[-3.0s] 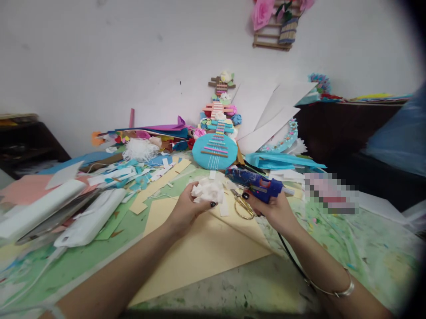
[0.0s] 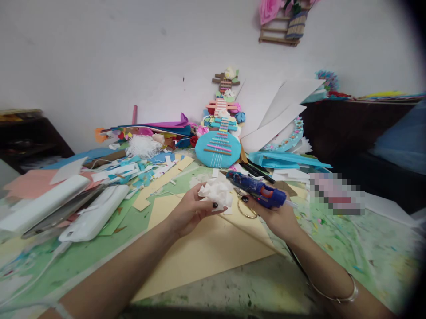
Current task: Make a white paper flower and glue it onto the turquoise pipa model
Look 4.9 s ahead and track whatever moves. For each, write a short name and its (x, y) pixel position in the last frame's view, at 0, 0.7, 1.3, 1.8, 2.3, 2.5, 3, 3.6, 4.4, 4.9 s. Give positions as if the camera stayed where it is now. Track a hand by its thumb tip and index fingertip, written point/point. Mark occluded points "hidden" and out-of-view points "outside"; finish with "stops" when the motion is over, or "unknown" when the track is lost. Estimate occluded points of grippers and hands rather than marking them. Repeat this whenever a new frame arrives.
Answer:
white paper flower: (216, 194) (220, 200) (219, 202) (218, 203) (218, 203) (218, 203) (218, 204) (218, 204) (220, 206) (223, 207)
blue hot glue gun: (260, 191) (253, 193) (246, 198) (242, 200) (242, 201) (241, 201) (241, 202) (240, 203) (260, 183) (254, 186)
left hand: (217, 206)/(219, 185) (222, 211)/(223, 190) (224, 211)/(223, 192) (223, 208)/(222, 194) (222, 208)/(222, 194) (221, 208)/(222, 194) (222, 208)/(223, 194) (221, 209)/(224, 194) (224, 207)/(221, 193) (227, 221)/(230, 194)
right hand: (246, 198)/(248, 198) (240, 202)/(239, 199) (237, 207)/(235, 195) (235, 209)/(231, 199) (235, 210)/(231, 199) (235, 210)/(231, 199) (234, 211)/(232, 199) (236, 211)/(234, 203) (244, 196)/(240, 186) (239, 201)/(232, 188)

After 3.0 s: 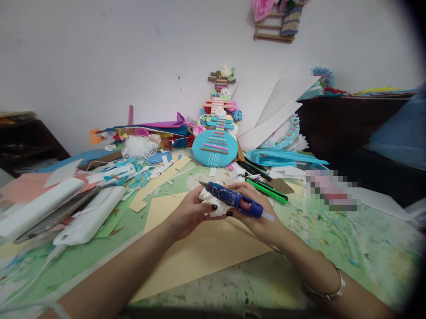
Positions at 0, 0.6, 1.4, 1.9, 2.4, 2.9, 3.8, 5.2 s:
white paper flower: (214, 203) (214, 203) (216, 204) (219, 206) (219, 205) (218, 203) (201, 187) (201, 186)
blue hot glue gun: (236, 200) (236, 201) (255, 181) (249, 184) (251, 183) (252, 184) (238, 195) (237, 199)
left hand: (217, 207)/(219, 192) (217, 208)/(219, 193) (220, 206)/(218, 192) (223, 220)/(226, 193) (221, 214)/(220, 192) (220, 211)/(219, 191) (209, 194)/(203, 177) (209, 194)/(204, 177)
right hand: (230, 210)/(227, 198) (232, 209)/(230, 202) (239, 195)/(235, 184) (234, 199)/(228, 187) (236, 197)/(230, 187) (236, 198)/(230, 188) (233, 205)/(239, 205) (232, 209)/(240, 210)

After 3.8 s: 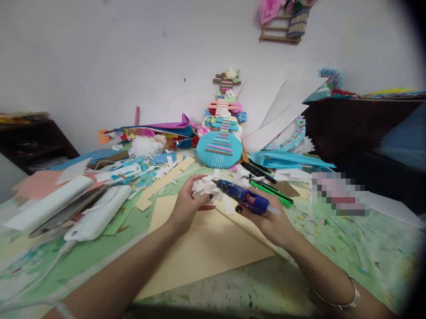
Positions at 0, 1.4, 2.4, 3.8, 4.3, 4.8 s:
white paper flower: (206, 188) (206, 187) (206, 188) (217, 199) stops
left hand: (214, 195)/(208, 178) (214, 196)/(208, 178) (214, 196)/(209, 178) (224, 208)/(219, 191) (224, 207)/(219, 193) (224, 205)/(217, 194)
right hand: (238, 207)/(243, 206) (237, 211)/(244, 213) (238, 212)/(245, 213) (238, 211)/(237, 208) (237, 212)/(236, 210) (236, 215)/(234, 212)

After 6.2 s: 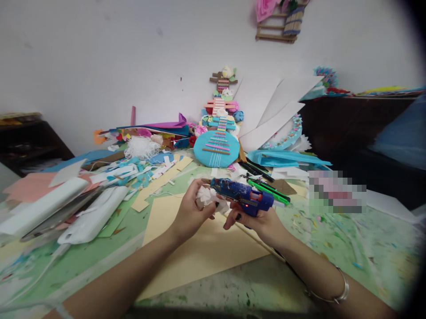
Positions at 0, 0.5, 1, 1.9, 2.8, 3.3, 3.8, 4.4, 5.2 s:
white paper flower: (211, 198) (211, 198) (212, 199) (210, 195) (212, 195) (200, 188) (205, 193) (207, 195) (201, 189)
blue hot glue gun: (245, 195) (245, 196) (248, 196) (288, 172) (251, 188) (246, 194) (247, 194) (246, 194) (242, 194)
left hand: (220, 203)/(212, 187) (220, 203)/(212, 188) (219, 202)/(211, 189) (214, 197)/(214, 182) (215, 198)/(214, 182) (205, 188)/(199, 176) (210, 192)/(206, 180) (213, 195)/(209, 183) (206, 187)/(200, 176)
right hand: (235, 214)/(233, 209) (233, 214)/(233, 209) (236, 215)/(234, 210) (267, 178)/(268, 180) (235, 202)/(229, 190) (235, 203)/(242, 204) (235, 207)/(236, 207) (237, 208)/(236, 206) (234, 204)/(241, 208)

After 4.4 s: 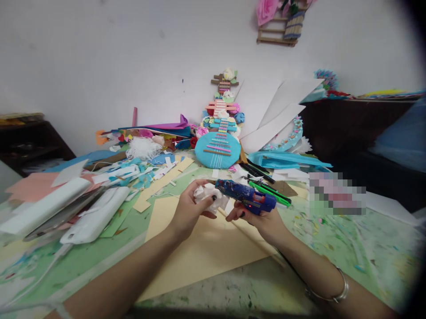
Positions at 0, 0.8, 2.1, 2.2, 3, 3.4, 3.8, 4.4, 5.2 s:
white paper flower: (209, 196) (203, 190) (204, 190) (205, 190) (210, 196) (210, 196) (210, 197) (212, 196) (208, 191)
blue hot glue gun: (248, 196) (244, 195) (269, 185) (273, 182) (256, 191) (253, 192) (253, 193) (251, 194) (258, 190)
left hand: (215, 196)/(210, 184) (208, 189)/(202, 178) (208, 189)/(202, 178) (209, 190)/(204, 179) (216, 197)/(211, 183) (216, 197)/(210, 185) (215, 198)/(210, 184) (212, 202)/(212, 183) (211, 189)/(205, 179)
right hand: (239, 209)/(238, 208) (235, 206)/(243, 210) (259, 195)/(252, 200) (263, 190)/(254, 197) (249, 201)/(237, 203) (245, 204)/(235, 203) (246, 206)/(235, 206) (242, 208)/(233, 209) (248, 202)/(238, 203)

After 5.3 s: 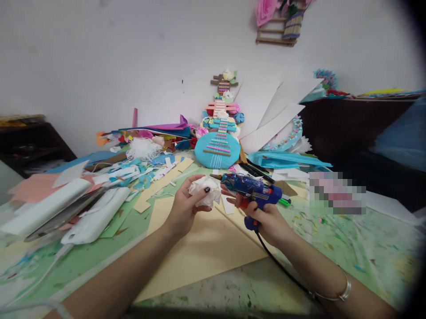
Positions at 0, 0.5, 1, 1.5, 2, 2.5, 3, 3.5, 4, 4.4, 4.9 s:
white paper flower: (206, 191) (208, 190) (218, 190) (219, 205) (213, 197) (215, 201) (218, 200) (221, 207) (219, 205) (218, 203) (211, 195)
blue hot glue gun: (255, 191) (255, 189) (261, 182) (261, 181) (255, 184) (256, 184) (257, 184) (253, 188) (249, 191) (245, 193) (256, 189)
left hand: (210, 188)/(204, 177) (203, 186)/(205, 178) (206, 190)/(211, 181) (216, 203)/(215, 189) (209, 196)/(209, 185) (219, 200)/(219, 192) (220, 199)/(216, 191) (225, 204)/(223, 195) (221, 200)/(221, 197) (221, 200)/(221, 196) (212, 193)/(209, 181)
right hand: (245, 203)/(236, 202) (245, 201)/(236, 202) (253, 188)/(244, 187) (252, 188)/(243, 187) (245, 192)/(237, 185) (246, 192)/(237, 186) (244, 193)/(236, 188) (239, 199)/(231, 188) (236, 205)/(228, 193) (235, 206)/(230, 196) (242, 202)/(242, 203)

